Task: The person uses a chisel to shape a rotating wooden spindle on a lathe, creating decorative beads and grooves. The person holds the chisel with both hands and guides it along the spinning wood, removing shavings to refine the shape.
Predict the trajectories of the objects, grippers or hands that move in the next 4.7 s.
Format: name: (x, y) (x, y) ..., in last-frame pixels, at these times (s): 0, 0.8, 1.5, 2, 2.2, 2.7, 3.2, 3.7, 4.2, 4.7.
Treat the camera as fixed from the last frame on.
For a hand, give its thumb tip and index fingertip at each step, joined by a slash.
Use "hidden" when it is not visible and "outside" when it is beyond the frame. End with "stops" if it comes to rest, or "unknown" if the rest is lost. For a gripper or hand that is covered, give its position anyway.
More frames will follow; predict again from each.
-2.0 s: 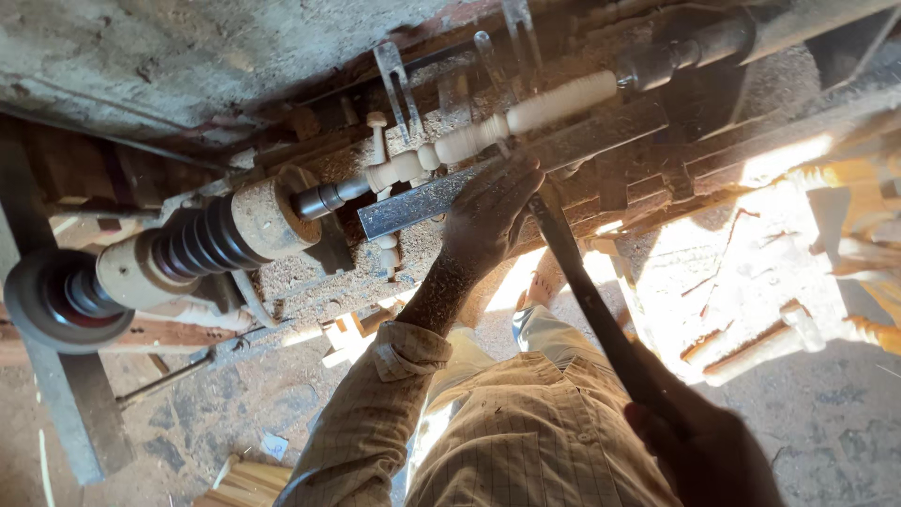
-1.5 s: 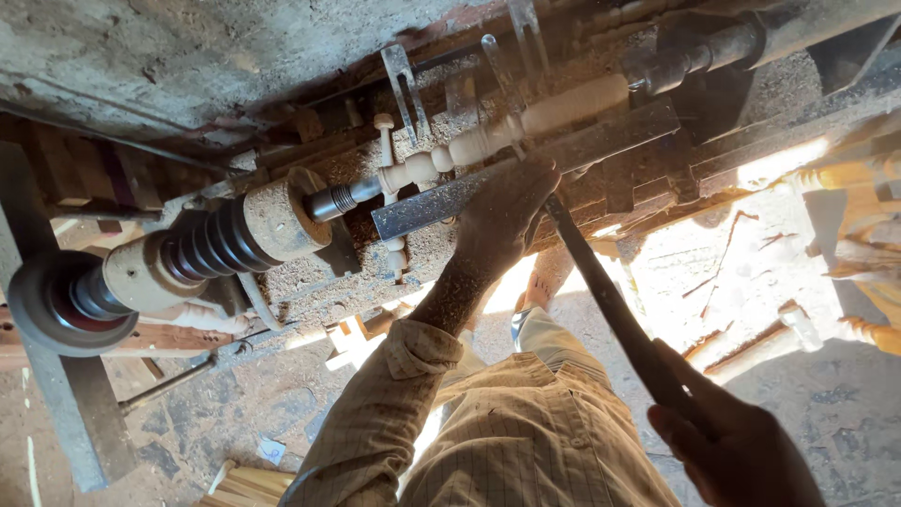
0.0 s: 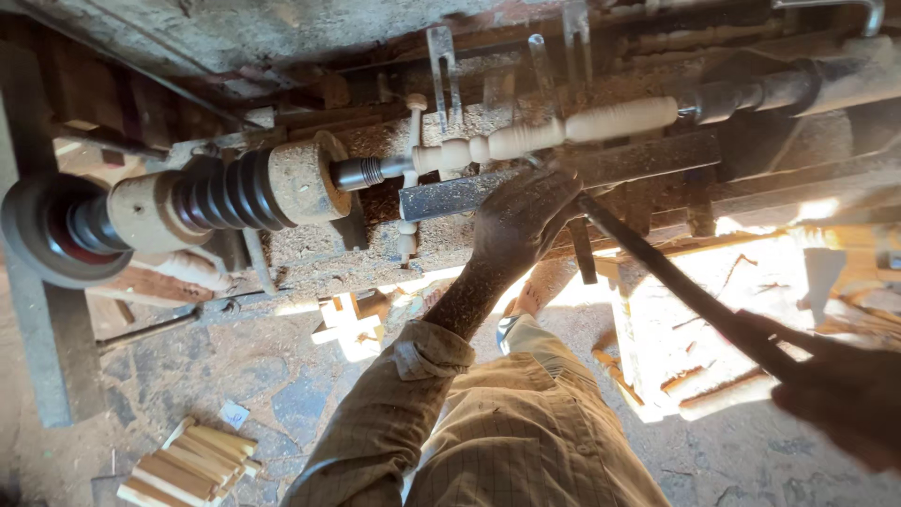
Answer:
long dark woodturning chisel: (676, 279) (618, 316) (700, 247) (650, 304) (604, 315) (607, 326) (694, 254) (654, 302) (566, 329) (692, 312)
left hand: (583, 208)/(578, 187) (563, 202)/(573, 188) (579, 203)/(573, 183) (576, 198)/(581, 184) (550, 206)/(579, 190) (545, 213)/(584, 199) (574, 197)/(570, 184) (572, 202)/(575, 184) (554, 202)/(584, 191) (623, 214)/(644, 192)
right hand: (777, 383)/(759, 326) (652, 455)/(670, 381) (775, 382)/(762, 326) (722, 444)/(731, 377) (623, 459)/(653, 384) (619, 467)/(652, 395) (788, 366)/(758, 312) (730, 434)/(726, 376) (545, 456)/(603, 403) (735, 439)/(754, 384)

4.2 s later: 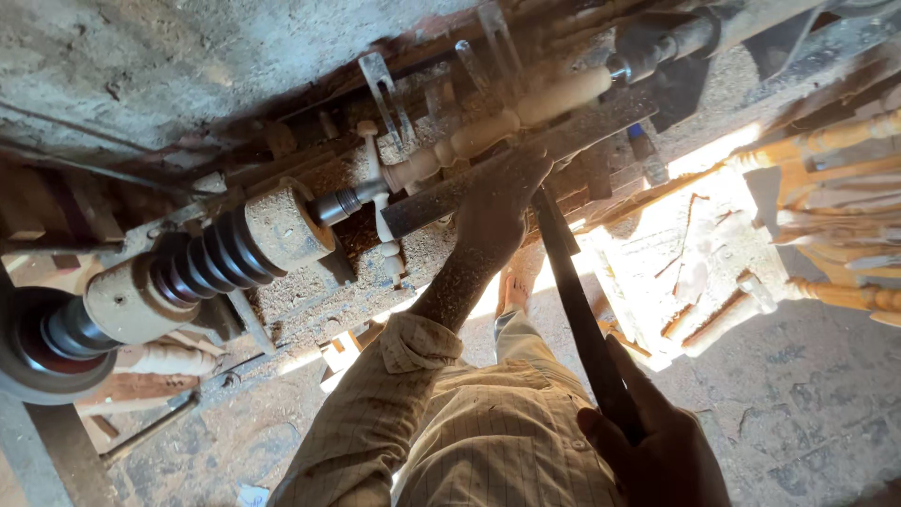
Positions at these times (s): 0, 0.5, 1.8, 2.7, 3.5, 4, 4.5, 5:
long dark woodturning chisel: (572, 293) (675, 247) (628, 267) (648, 258) (698, 194) (653, 253) (623, 263) (649, 251)
left hand: (525, 181)/(550, 163) (588, 176)/(601, 152) (573, 168)/(592, 151) (611, 172)/(624, 144) (614, 158)/(609, 129) (599, 170)/(614, 142) (621, 158)/(625, 136) (604, 163)/(620, 142)
right hand: (589, 416)/(624, 352) (748, 347)/(746, 295) (645, 355)/(674, 327) (656, 364)/(692, 313) (774, 259)/(749, 218) (700, 377)/(718, 325) (610, 366)/(653, 328) (668, 370)/(696, 322)

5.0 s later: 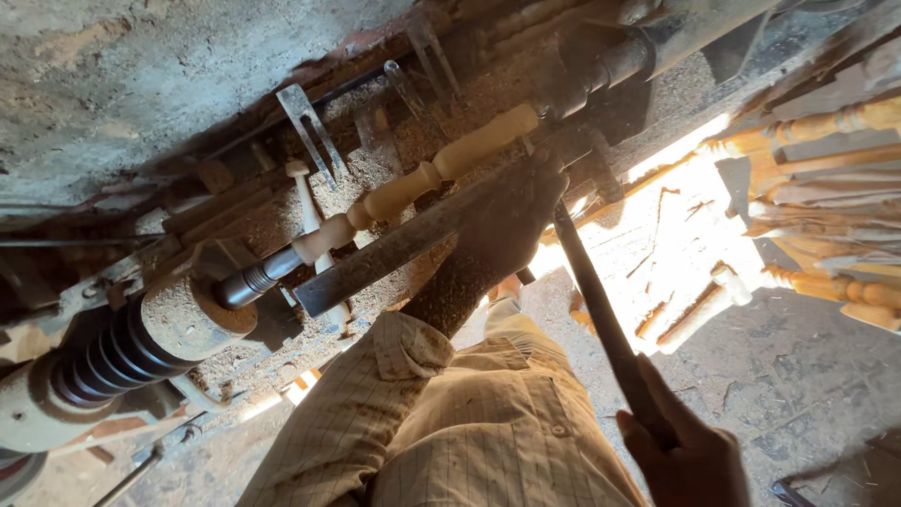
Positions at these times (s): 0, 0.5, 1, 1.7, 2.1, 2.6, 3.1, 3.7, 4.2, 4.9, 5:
long dark woodturning chisel: (594, 293) (665, 233) (638, 250) (591, 290) (633, 264) (628, 242) (562, 308) (632, 248) (606, 284) (553, 309) (571, 305)
left hand: (543, 200)/(557, 179) (556, 184)/(557, 160) (558, 192)/(555, 165) (558, 197)/(564, 180) (536, 201)/(543, 185) (534, 202)/(528, 182) (506, 217)/(530, 187) (530, 203)/(528, 188) (500, 211)/(517, 189) (512, 209)/(536, 189) (508, 217)/(538, 195)
right hand: (617, 415)/(647, 361) (754, 339)/(740, 282) (735, 351)/(724, 297) (615, 421)/(647, 362) (727, 364)/(725, 303) (734, 321)/(722, 267) (595, 430)/(621, 375) (733, 331)/(712, 267) (686, 382)/(684, 318) (565, 427)/(600, 371) (595, 421)/(626, 361)

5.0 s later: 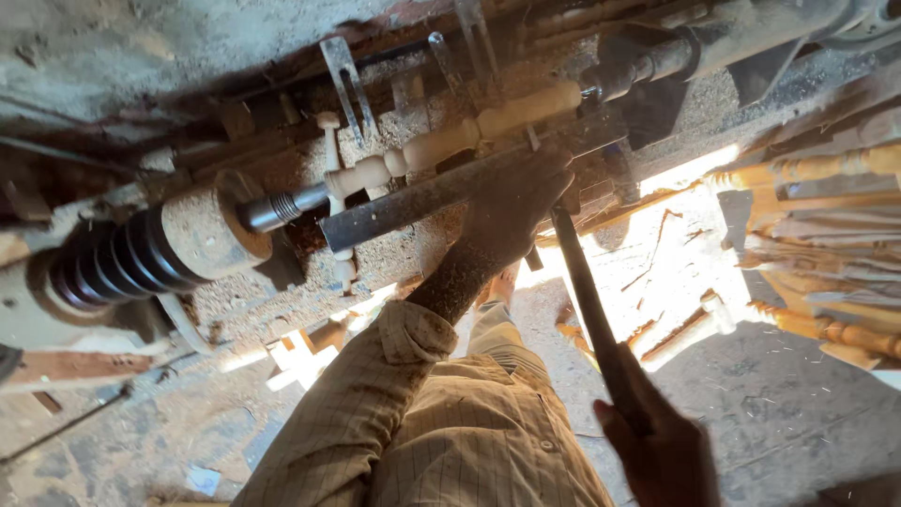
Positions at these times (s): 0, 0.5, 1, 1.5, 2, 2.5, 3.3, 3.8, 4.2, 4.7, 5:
long dark woodturning chisel: (586, 286) (653, 244) (630, 268) (588, 282) (625, 264) (682, 229) (581, 286) (587, 281) (601, 279) (647, 252) (674, 207)
left hand: (535, 194)/(571, 174) (562, 180)/(565, 156) (550, 193)/(573, 164) (564, 181)/(582, 157) (567, 182)/(590, 149) (577, 163)/(591, 142) (553, 161)/(584, 141) (554, 171)/(587, 140) (566, 176)/(590, 144) (565, 174)/(590, 145) (576, 169)/(580, 139)
right hand: (596, 402)/(631, 349) (734, 334)/(726, 284) (686, 379)/(699, 328) (589, 399)/(629, 348) (651, 382)/(680, 330) (762, 310)/(750, 267) (572, 387)/(614, 350) (588, 388)/(622, 341) (611, 403)/(640, 347) (719, 381)/(720, 320) (747, 294)/(731, 259)

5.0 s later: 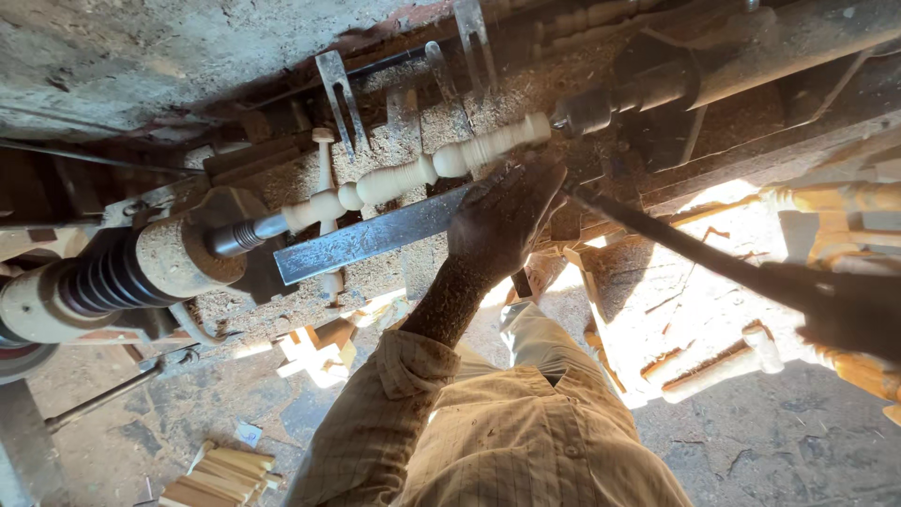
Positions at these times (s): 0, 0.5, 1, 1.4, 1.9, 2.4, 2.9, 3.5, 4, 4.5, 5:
long dark woodturning chisel: (684, 245) (604, 302) (586, 318) (628, 300) (652, 277) (579, 322) (575, 323) (666, 255) (610, 320) (571, 333) (645, 303)
left hand: (563, 200)/(563, 170) (543, 205)/(563, 172) (568, 209)/(577, 197) (526, 214)/(544, 190) (556, 203)/(567, 176) (549, 204)/(560, 174) (552, 220)/(570, 208) (549, 199)/(563, 181) (561, 221)/(576, 197) (558, 219)/(570, 198) (552, 218)/(577, 189)
right hand: (772, 349)/(765, 301) (665, 439)/(695, 376) (585, 458)/(634, 401) (709, 441)/(726, 367) (765, 411)/(771, 344) (594, 471)/(633, 416) (572, 450)/(619, 395) (774, 348)/(760, 288) (648, 452)/(680, 397) (563, 453)/(612, 397) (708, 436)/(733, 367)

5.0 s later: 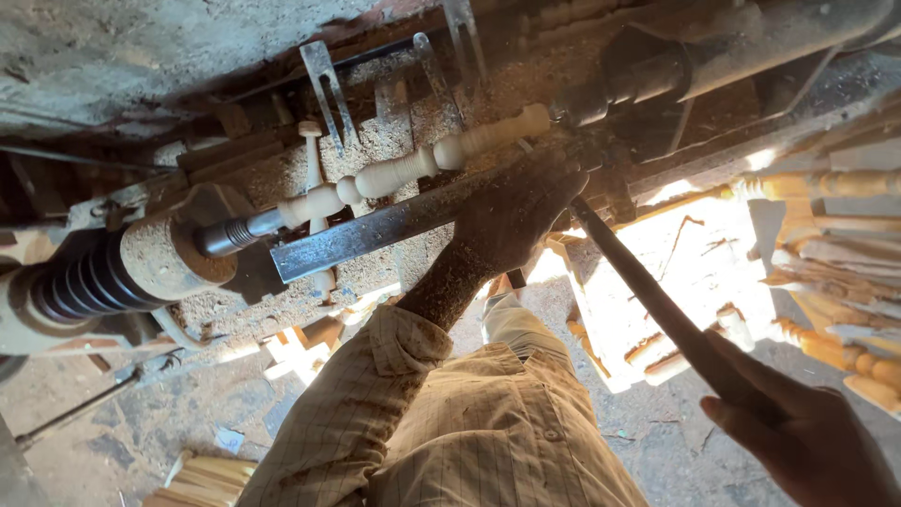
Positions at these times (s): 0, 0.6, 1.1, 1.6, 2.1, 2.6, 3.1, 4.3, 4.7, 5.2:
long dark woodturning chisel: (643, 284) (690, 217) (583, 304) (633, 278) (605, 280) (555, 312) (610, 306) (606, 290) (567, 309) (560, 308)
left hand: (552, 206)/(578, 175) (551, 186)/(569, 161) (542, 198)/(563, 182) (533, 192)/(548, 175) (523, 196)/(545, 178) (541, 201)/(546, 176) (533, 203)/(546, 188) (553, 193)/(572, 175) (562, 195)/(569, 167) (567, 201)/(575, 181)
right hand: (704, 407)/(723, 341) (776, 303)/(762, 252) (601, 426)/(632, 367) (697, 388)/(706, 318) (678, 400)/(684, 346) (558, 439)/(596, 386) (658, 438)/(685, 375) (651, 413)/(674, 355) (566, 432)/(611, 382) (549, 434)/(596, 380)

